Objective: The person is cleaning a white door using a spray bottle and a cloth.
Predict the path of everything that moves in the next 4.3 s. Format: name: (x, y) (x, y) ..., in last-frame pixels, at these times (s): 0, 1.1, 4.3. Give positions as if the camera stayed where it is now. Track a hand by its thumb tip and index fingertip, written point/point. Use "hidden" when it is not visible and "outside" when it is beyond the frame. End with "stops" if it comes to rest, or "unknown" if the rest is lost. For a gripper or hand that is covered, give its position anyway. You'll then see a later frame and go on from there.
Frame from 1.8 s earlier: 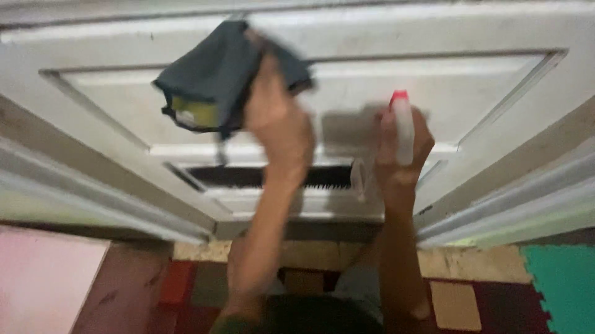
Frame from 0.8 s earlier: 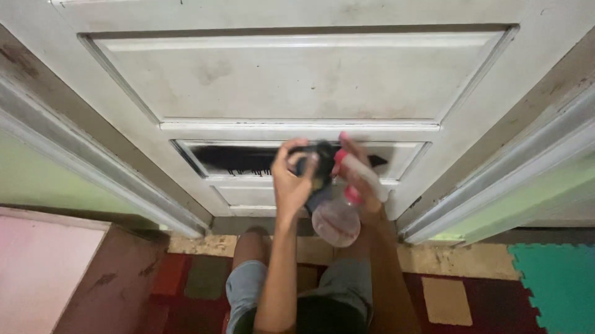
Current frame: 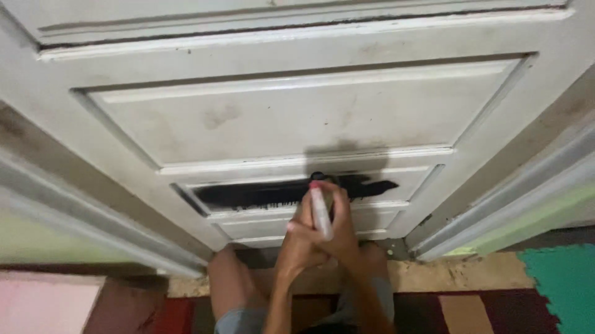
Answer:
clear spray bottle with red nozzle: (322, 218) (363, 44) (373, 69)
grey and yellow-green cloth: (319, 178) (486, 1) hidden
left hand: (337, 245)/(326, 210) outside (424, 20)/outside
right hand: (293, 223)/(317, 182) outside unknown

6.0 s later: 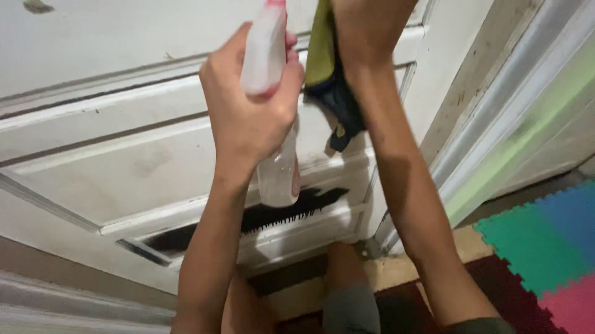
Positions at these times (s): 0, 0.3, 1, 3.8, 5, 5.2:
clear spray bottle with red nozzle: (272, 107) (266, 108) (238, 129) (275, 142) (250, 242) (245, 252)
grey and yellow-green cloth: hidden hidden (292, 83) hidden (284, 112) (346, 101)
left hand: (293, 65)/(290, 43) (283, 69)/(283, 45) (251, 86)/(249, 65) (297, 109)/(298, 89) (252, 210)/(248, 190) (249, 217)/(239, 191)

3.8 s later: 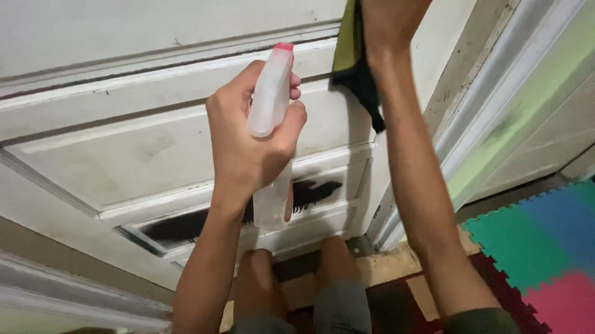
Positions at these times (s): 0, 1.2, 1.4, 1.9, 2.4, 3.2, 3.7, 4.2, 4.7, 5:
clear spray bottle with red nozzle: (272, 135) (243, 237) (238, 247) (237, 248) (208, 257) (194, 265) (209, 258) (235, 250) (263, 245) (276, 238)
grey and yellow-green cloth: hidden (280, 109) (341, 101) (291, 115) (291, 121) (221, 124) (247, 171) (212, 215) (248, 232) (260, 229)
left hand: (295, 103)/(296, 84) (246, 205)/(242, 184) (243, 212)/(233, 185) (238, 217)/(232, 195) (205, 226)/(193, 200) (190, 233)/(175, 209) (199, 238)/(190, 206) (225, 228)/(213, 216) (231, 244)/(251, 210) (248, 238)/(261, 237)

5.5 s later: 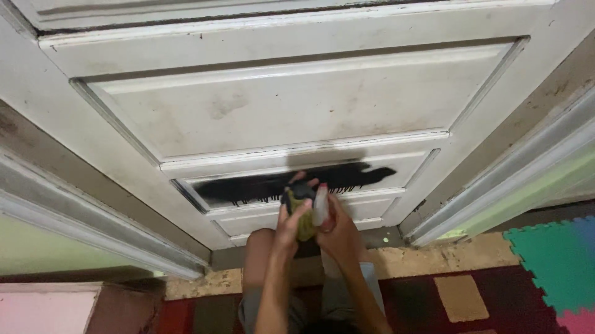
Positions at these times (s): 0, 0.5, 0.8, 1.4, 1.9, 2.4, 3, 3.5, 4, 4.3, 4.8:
clear spray bottle with red nozzle: (324, 212) (338, 213) (345, 221) (390, 138) (447, 137) (457, 160) (398, 156) (374, 163) (354, 161) (341, 162) (315, 166)
grey and yellow-green cloth: (299, 204) (314, 206) (295, 201) (218, 80) (354, 30) (497, 39) (190, 91) (121, 109) (274, 121) (217, 106) (215, 121)
left hand: (306, 199)/(302, 175) (339, 213)/(326, 185) (301, 193)/(296, 186) (238, 98)/(198, 64) (389, 73)/(392, 17) (488, 64)/(535, 37) (214, 112)/(211, 91) (151, 110)/(112, 93) (284, 128)/(282, 114) (234, 109)/(220, 98) (220, 115)/(217, 119)
right hand: (309, 226)/(322, 192) (326, 211)/(335, 191) (331, 206)/(339, 185) (385, 106)/(375, 103) (451, 106)/(429, 110) (459, 130)/(439, 137) (397, 115)/(383, 132) (371, 125)/(360, 130) (350, 126)/(342, 123) (332, 132)/(326, 124) (301, 138)/(297, 130)

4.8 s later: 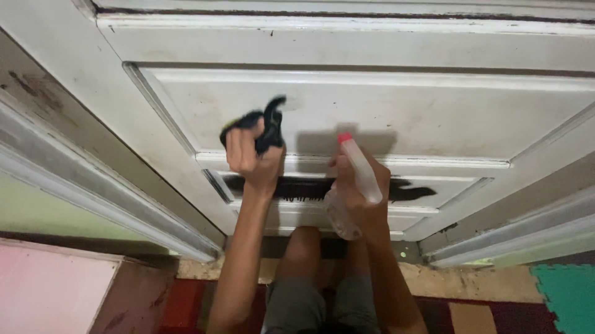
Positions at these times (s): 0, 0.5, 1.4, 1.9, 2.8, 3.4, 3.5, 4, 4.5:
clear spray bottle with red nozzle: (353, 187) (337, 195) (336, 195) (347, 196) (371, 208) (364, 213) (357, 212) (319, 211) (300, 213)
grey and yellow-green cloth: (256, 128) (251, 135) (263, 99) (282, 123) (227, 109) (228, 135) (221, 122) (207, 124) (177, 107)
left hand: (261, 122)/(259, 126) (260, 122)/(256, 127) (274, 102)/(270, 95) (286, 117)/(285, 115) (251, 113)/(232, 95) (241, 142)/(218, 117) (236, 133)/(212, 104) (226, 147)/(201, 106) (208, 135)/(175, 88)
right hand: (344, 157)/(338, 147) (325, 172)/(320, 151) (321, 164)/(315, 157) (335, 168)/(327, 161) (365, 178)/(360, 168) (357, 183)/(348, 181) (347, 184)/(339, 187) (303, 182)/(298, 183) (284, 188)/(278, 179)

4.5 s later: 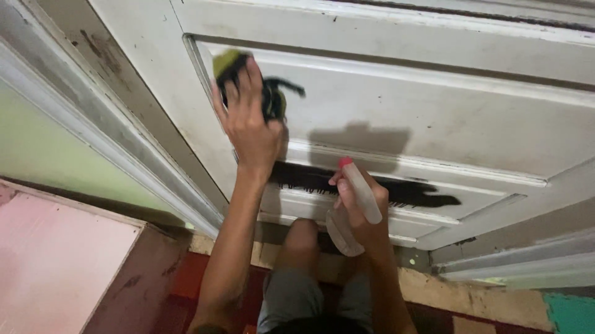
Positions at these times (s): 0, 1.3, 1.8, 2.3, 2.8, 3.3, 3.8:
clear spray bottle with red nozzle: (355, 206) (392, 220) (391, 221) (393, 223) (354, 220) (360, 224) (358, 223)
grey and yellow-green cloth: (249, 85) (275, 90) (286, 92) (259, 93) (252, 102) (247, 97) (259, 111)
left hand: (270, 116)/(254, 66) (308, 108)/(294, 74) (316, 106)/(288, 72) (284, 99)/(243, 83) (250, 94)/(236, 89) (266, 110)/(238, 88) (267, 113)/(247, 91)
right hand: (343, 179)/(336, 169) (383, 194)/(382, 185) (379, 197)/(382, 192) (378, 197)/(381, 192) (341, 200)/(341, 194) (347, 201)/(346, 196) (346, 201)/(346, 196)

